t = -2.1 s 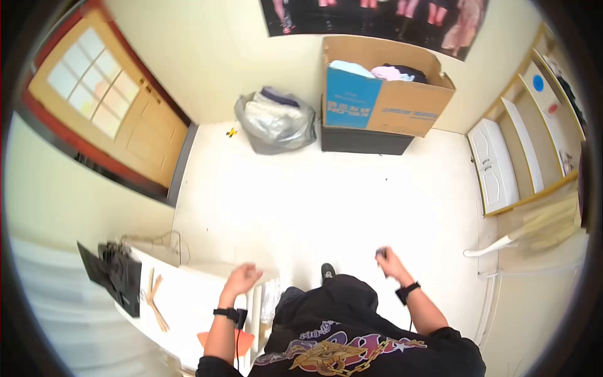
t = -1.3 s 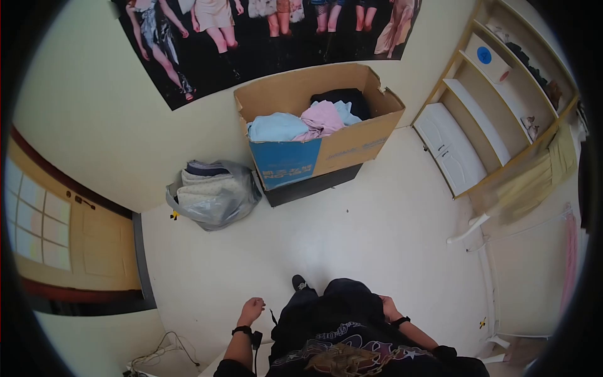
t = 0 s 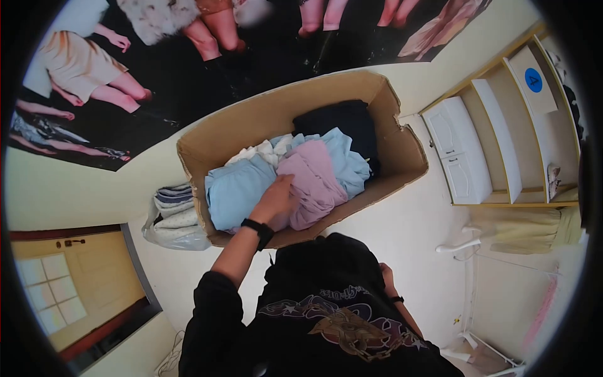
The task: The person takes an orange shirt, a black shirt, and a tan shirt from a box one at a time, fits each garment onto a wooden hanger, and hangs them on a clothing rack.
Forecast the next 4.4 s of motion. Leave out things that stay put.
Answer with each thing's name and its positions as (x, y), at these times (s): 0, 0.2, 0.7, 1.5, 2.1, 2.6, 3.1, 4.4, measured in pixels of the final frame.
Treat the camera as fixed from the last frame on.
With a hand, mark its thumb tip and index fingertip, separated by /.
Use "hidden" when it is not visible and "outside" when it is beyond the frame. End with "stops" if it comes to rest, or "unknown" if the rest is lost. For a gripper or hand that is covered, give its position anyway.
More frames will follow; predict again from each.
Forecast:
left hand: (297, 196)/(292, 177) (313, 200)/(310, 179) (283, 205)/(275, 196) (365, 349)/(365, 344) outside outside outside outside
right hand: (374, 269)/(372, 268) (370, 255)/(367, 256) (381, 223)/(380, 218) (324, 374)/(319, 372) outside outside outside outside

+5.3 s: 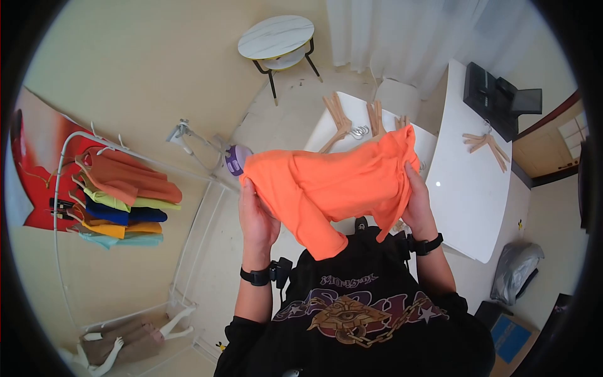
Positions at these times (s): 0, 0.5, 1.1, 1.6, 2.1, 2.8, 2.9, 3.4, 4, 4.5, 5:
orange shirt: (330, 188) (331, 184) (354, 187) (327, 171) (318, 190) (342, 212) (342, 215) (333, 205) (372, 219) (436, 301) (464, 356)
left hand: (243, 179)/(263, 162) (292, 164)/(313, 149) (290, 160)/(296, 155) (255, 146)/(261, 141) (235, 192)/(232, 190) (344, 225)/(341, 210) (346, 225)/(344, 206) (341, 232)/(337, 203) (283, 194)/(304, 190) (415, 277)/(427, 274) (459, 344)/(463, 342)
right hand: (410, 162)/(392, 154) (380, 208)/(383, 166) (417, 178)/(413, 164) (403, 167)/(400, 157) (389, 172)/(381, 172) (371, 229)/(377, 195) (371, 240)/(377, 202) (397, 218)/(407, 214) (428, 232)/(449, 231) (461, 331)/(463, 346) outside

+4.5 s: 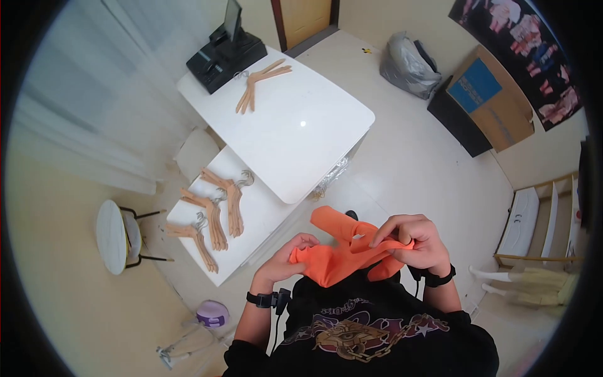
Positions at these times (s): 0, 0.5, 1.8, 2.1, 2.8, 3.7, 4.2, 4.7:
orange shirt: (347, 251) (468, 188) (421, 20) (397, 14) (350, 27) (309, 29) (333, 20) (387, 17)
wooden hanger: (253, 80) (253, 80) (253, 80) (253, 80) (253, 80) (251, 81) (256, 24) (346, 19)
left hand: (310, 263)/(317, 244) (440, 198)/(442, 188) (410, 33)/(407, 30) (393, 31)/(389, 28) (354, 29)/(350, 26) (326, 24)/(326, 23) (353, 19)/(354, 16) (393, 17)/(398, 14)
right hand: (388, 249)/(416, 246) (496, 188)/(508, 195) (435, 15)/(442, 16) (412, 9)/(415, 7) (358, 23)/(352, 21) (271, 68)/(264, 69) (283, 20)/(283, 22) (379, 20)/(378, 22)

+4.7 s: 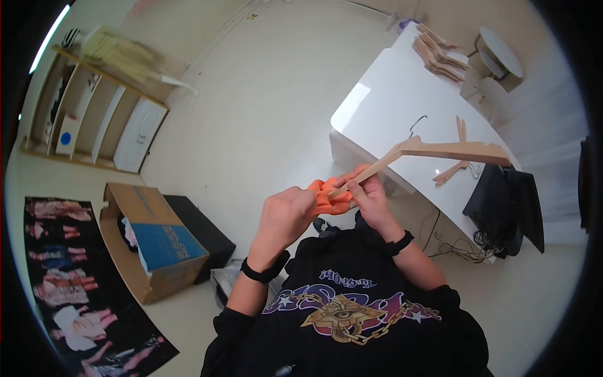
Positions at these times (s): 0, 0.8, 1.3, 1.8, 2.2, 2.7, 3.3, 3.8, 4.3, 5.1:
orange shirt: (332, 197) (260, 195) (262, 178) (193, 118) (175, 90) (173, 57) (199, 17) (204, 1) outside outside
wooden hanger: (413, 148) (319, 114) (284, 149) (235, 55) (205, 66) (200, 42) (226, 11) outside outside outside
left hand: (316, 207)/(305, 206) (265, 203)/(246, 203) (245, 161)/(224, 166) (187, 120)/(176, 128) (167, 86)/(158, 91) (152, 55)/(147, 56) (181, 18)/(181, 17) (190, 0)/outside outside outside
right hand: (351, 182)/(352, 177) (275, 168)/(277, 162) (280, 160)/(278, 158) (211, 101)/(213, 97) (188, 95)/(188, 95) (199, 53)/(202, 51) (232, 10)/(231, 9) outside outside outside

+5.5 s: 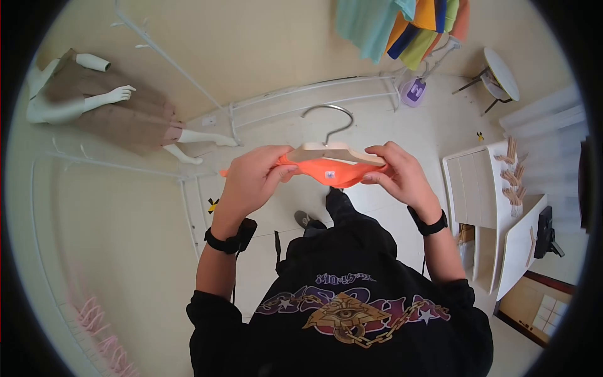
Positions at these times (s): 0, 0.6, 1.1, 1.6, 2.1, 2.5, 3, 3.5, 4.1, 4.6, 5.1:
orange shirt: (330, 172) (259, 69) (284, 55) (261, 40) (235, 3) (232, 11) (259, 14) (286, 9) (296, 10) (298, 6) outside
wooden hanger: (325, 153) (267, 23) (294, 10) outside outside outside outside outside outside outside outside
left hand: (289, 167)/(289, 151) (251, 48)/(247, 40) (267, 23)/(271, 15) (234, 7)/outside outside outside outside outside outside (266, 2)/outside outside
right hand: (369, 170)/(371, 155) (310, 75)/(303, 67) (275, 61)/(283, 64) (286, 41)/(290, 44) (289, 10)/(288, 5) (239, 11)/(237, 11) (287, 21)/(279, 20) (329, 5)/(327, 7) (334, 2)/(331, 3) outside outside

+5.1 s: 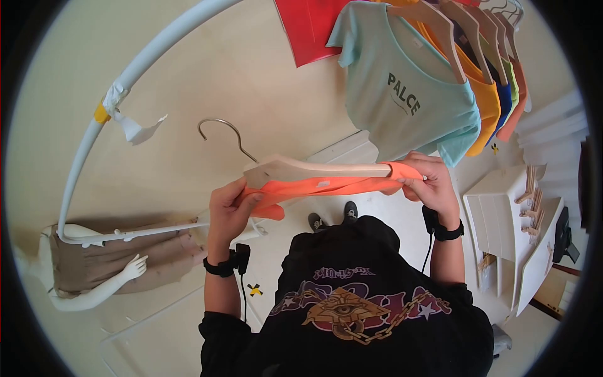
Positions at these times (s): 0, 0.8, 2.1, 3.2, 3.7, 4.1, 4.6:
orange shirt: (316, 188) (315, 201) (397, 162) (376, 120) (376, 120) hidden hidden
wooden hanger: (269, 170) (290, 183) (407, 116) (391, 38) (391, 38) hidden hidden
left hand: (259, 195)/(259, 179) (271, 207)/(270, 189) (329, 111)/(334, 98) (314, 99)/(310, 88) (378, 216)/(376, 211) (405, 234)/(401, 228) (466, 303)/(464, 299)
right hand: (402, 178)/(394, 167) (379, 186)/(372, 166) (464, 182)/(468, 166) (449, 198)/(453, 193) (387, 294)/(384, 294) (368, 323)/(365, 320) (430, 349)/(428, 347)

